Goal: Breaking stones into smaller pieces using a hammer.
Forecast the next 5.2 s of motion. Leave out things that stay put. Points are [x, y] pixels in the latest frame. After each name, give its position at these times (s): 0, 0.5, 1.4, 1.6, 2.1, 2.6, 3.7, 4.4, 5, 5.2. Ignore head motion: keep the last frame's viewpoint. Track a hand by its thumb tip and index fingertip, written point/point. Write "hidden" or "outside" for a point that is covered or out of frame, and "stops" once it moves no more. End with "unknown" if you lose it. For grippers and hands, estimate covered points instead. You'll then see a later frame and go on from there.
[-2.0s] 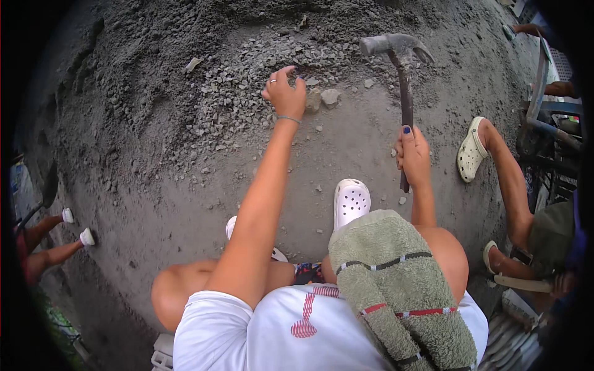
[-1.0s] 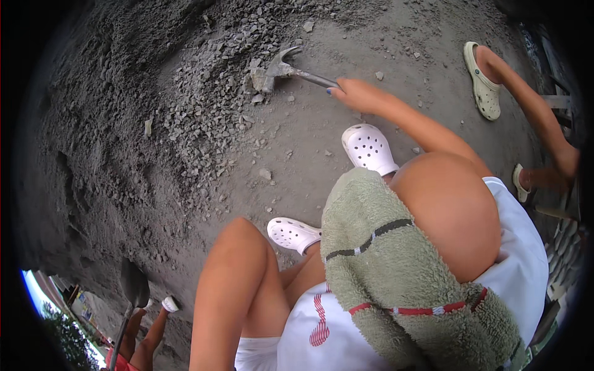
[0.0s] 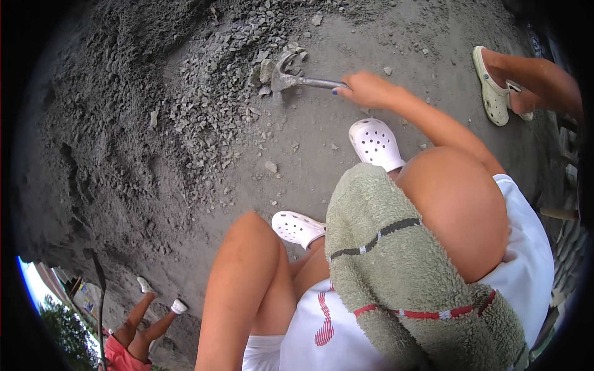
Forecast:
claw hammer: [308, 82] [323, 55] [325, 42] [324, 30] [363, 59] [407, 107] [357, 41] [333, 40] [351, 46] [353, 66]
right hand: [351, 91]/[361, 89] [349, 72]/[362, 77] [340, 57]/[355, 61] [345, 57]/[359, 66] [398, 81]/[411, 90] [419, 125]/[428, 130] [367, 52]/[376, 60] [355, 57]/[368, 67] [370, 77]/[378, 83] [368, 82]/[377, 86]

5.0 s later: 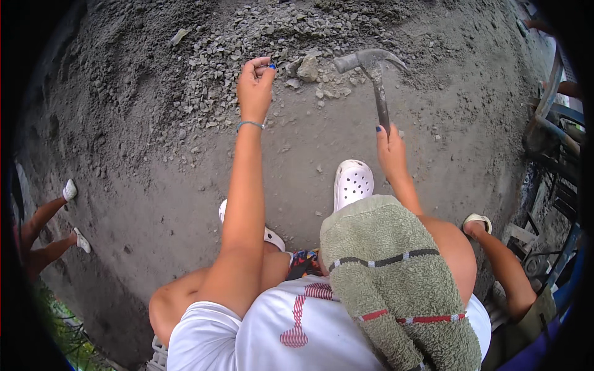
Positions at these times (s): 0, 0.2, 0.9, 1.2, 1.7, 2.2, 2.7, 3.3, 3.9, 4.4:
claw hammer: [380, 95] [367, 109] [340, 114] [342, 106] [373, 77] [376, 89] [417, 75] [370, 88] [378, 97] [384, 79]
flat pale stone shard: [179, 36] [179, 36] [179, 36] [179, 36] [173, 40] [254, 42] [296, 67] hidden hidden hidden
left hand: [273, 69]/[269, 61] [277, 67]/[272, 59] [254, 67]/[250, 60] [267, 70]/[264, 62] [197, 45]/[189, 36] [256, 51]/[251, 43] [301, 80]/[292, 66] [267, 79]/[259, 68] [276, 73]/[268, 63] [281, 78]/[276, 67]
right hand: [378, 128]/[379, 136] [370, 130]/[374, 136] [353, 147]/[360, 151] [358, 130]/[367, 138] [382, 121]/[382, 131] [390, 126]/[389, 141] [414, 121]/[405, 132] [373, 123]/[376, 132] [375, 120]/[377, 127] [380, 114]/[380, 119]

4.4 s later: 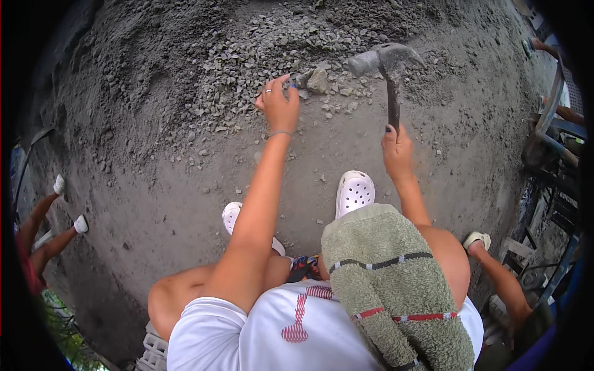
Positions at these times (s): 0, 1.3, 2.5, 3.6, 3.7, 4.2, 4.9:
claw hammer: [392, 95] [383, 120] [379, 106] [401, 114] [378, 128] [381, 106] [381, 115]
small grey stone chunk: hidden hidden [360, 121] [364, 98] [364, 98] [364, 98] hidden
left hand: [293, 88]/[289, 77] [303, 81]/[297, 72] [354, 122]/[346, 116] [305, 83]/[300, 73] [312, 81]/[304, 69] [329, 93]/[321, 73] [304, 88]/[297, 76]
right hand: [386, 127]/[386, 133] [385, 139]/[384, 153] [387, 128]/[391, 134] [390, 144]/[389, 150] [380, 147]/[384, 154] [379, 131]/[382, 138] [384, 140]/[386, 149]

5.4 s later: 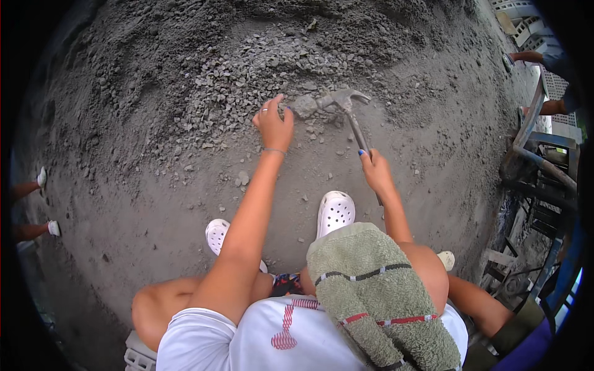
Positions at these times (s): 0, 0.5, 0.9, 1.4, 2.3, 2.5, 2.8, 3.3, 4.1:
claw hammer: [356, 131] [366, 123] [368, 128] [374, 124] [376, 136] [365, 145] [355, 136] [375, 122] [362, 138]
large grey-tan stone: [304, 106] [304, 106] [304, 106] [304, 106] [302, 100] [298, 101] [242, 79] [230, 78] [246, 74]
left hand: [287, 111]/[282, 98] [280, 104]/[272, 91] [291, 106]/[284, 93] [289, 106]/[281, 92] [296, 118]/[310, 101] [300, 113]/[295, 89] [256, 79]/[238, 74] [238, 76]/[226, 72] [254, 69]/[241, 67]
right hand: [361, 156]/[366, 161] [368, 148]/[373, 154] [367, 148]/[373, 151] [375, 141]/[379, 145] [378, 155]/[380, 162] [367, 168]/[372, 170] [359, 166]/[364, 169] [369, 156]/[371, 160] [367, 162]/[371, 167]

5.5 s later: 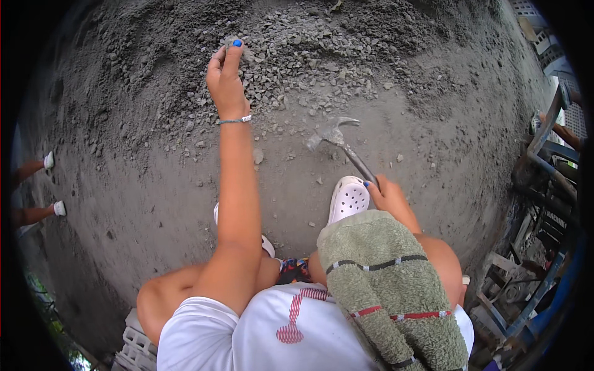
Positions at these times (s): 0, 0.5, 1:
claw hammer: [354, 159] [351, 90] [387, 140]
large grey-tan stone: [234, 50] [273, 53] [317, 90]
left hand: [238, 45]/[233, 45] [280, 48]/[267, 45] [326, 94]/[306, 79]
right hand: [370, 182]/[374, 186] [359, 112]/[364, 118] [391, 160]/[394, 165]

